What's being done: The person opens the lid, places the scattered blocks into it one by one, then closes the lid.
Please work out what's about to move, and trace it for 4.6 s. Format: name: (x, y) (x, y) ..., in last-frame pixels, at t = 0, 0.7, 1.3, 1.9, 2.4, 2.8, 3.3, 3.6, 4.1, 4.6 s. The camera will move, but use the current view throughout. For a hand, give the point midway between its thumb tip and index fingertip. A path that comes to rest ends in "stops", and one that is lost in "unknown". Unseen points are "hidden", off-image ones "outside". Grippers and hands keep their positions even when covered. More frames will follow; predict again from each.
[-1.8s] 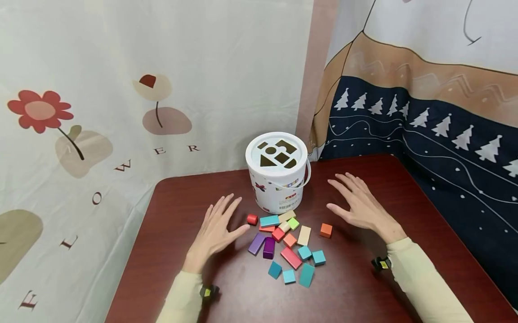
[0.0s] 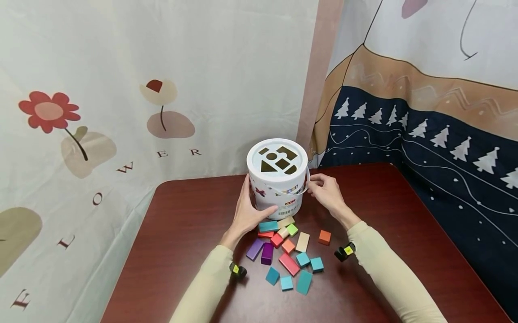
white toy bucket: (278, 189) (277, 189) (277, 189) (276, 190) (274, 189) (273, 189) (281, 187) (297, 187) (334, 193) (357, 205)
white lid with shape cutouts: (277, 159) (277, 159) (277, 159) (277, 159) (273, 160) (271, 160) (279, 156) (296, 154) (338, 159) (363, 172)
left hand: (256, 189) (256, 187) (256, 187) (256, 187) (256, 187) (254, 186) (262, 183) (278, 181) (313, 185) (334, 196)
right hand: (301, 181) (306, 170) (289, 149) (265, 142) (260, 144) (258, 145) (270, 143) (290, 139) (341, 143) (370, 156)

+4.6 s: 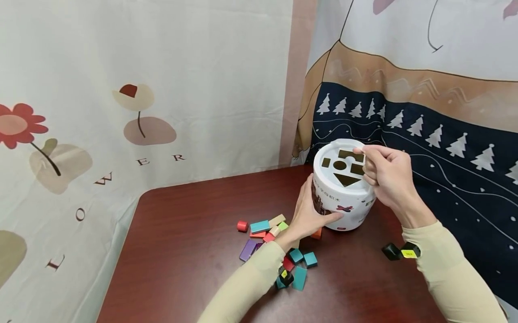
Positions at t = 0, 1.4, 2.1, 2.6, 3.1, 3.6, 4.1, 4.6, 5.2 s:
white toy bucket: (343, 198) (347, 208) stops
white lid with shape cutouts: (346, 166) (353, 177) stops
right hand: (352, 150) (376, 165) unknown

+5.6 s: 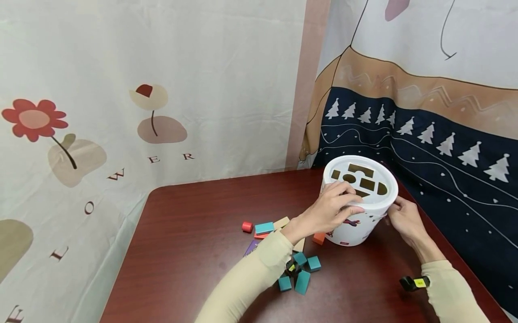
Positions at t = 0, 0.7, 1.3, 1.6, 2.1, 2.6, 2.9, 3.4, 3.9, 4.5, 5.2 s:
white toy bucket: (355, 214) (356, 214) (356, 210) (356, 209) (357, 204) stops
white lid with shape cutouts: (360, 182) (360, 181) (361, 169) (353, 166) (278, 171) (229, 182) (209, 191) (185, 200) (178, 207) (176, 210) (176, 212)
left hand: (357, 209) (357, 209) (352, 193) (344, 191) (276, 197) (230, 204) (210, 209) (188, 215) (181, 220) (179, 224) (187, 216)
right hand: (380, 204) (378, 204) (378, 203) (378, 203) (384, 198) (396, 181) (375, 192) (351, 210) (357, 215) stops

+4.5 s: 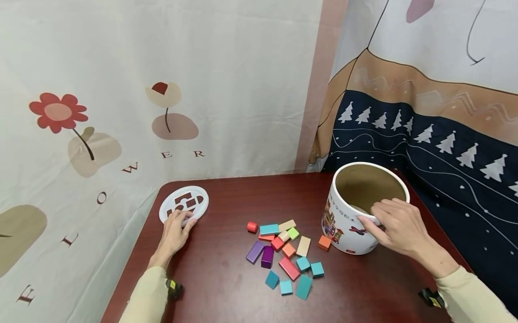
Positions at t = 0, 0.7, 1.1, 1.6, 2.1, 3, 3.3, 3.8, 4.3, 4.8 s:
red cylinder block: (253, 227) (253, 227) (253, 227) (253, 227) (253, 227) (250, 228) (247, 224) (253, 212) (274, 198) (299, 185)
left hand: (186, 219) (194, 212) (216, 208) (243, 219) (249, 229) (246, 230) (243, 226) (248, 214) (271, 201) (297, 187)

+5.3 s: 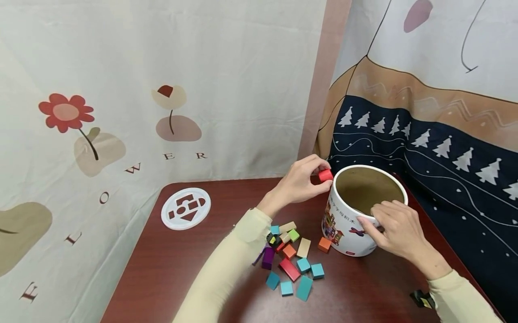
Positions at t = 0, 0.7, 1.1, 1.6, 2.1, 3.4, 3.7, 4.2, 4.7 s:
red cylinder block: (325, 176) (360, 179) (359, 181) hidden hidden hidden hidden hidden hidden
left hand: (323, 177) (357, 182) (358, 184) (364, 177) (360, 176) (280, 207) (270, 221) (265, 232) (263, 233)

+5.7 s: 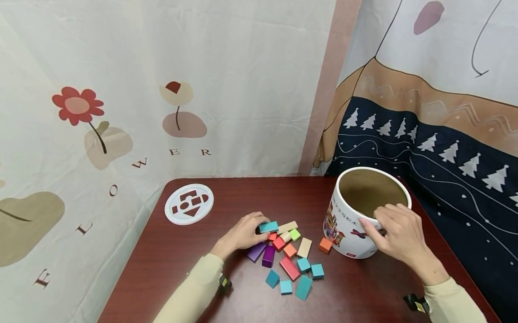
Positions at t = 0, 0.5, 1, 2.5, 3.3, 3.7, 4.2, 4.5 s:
turquoise rectangular block: (269, 227) (269, 223) (275, 210) (355, 178) (371, 184) hidden hidden hidden
left hand: (263, 229) (262, 226) (268, 213) (348, 180) (365, 186) (368, 181) (365, 177) (351, 177)

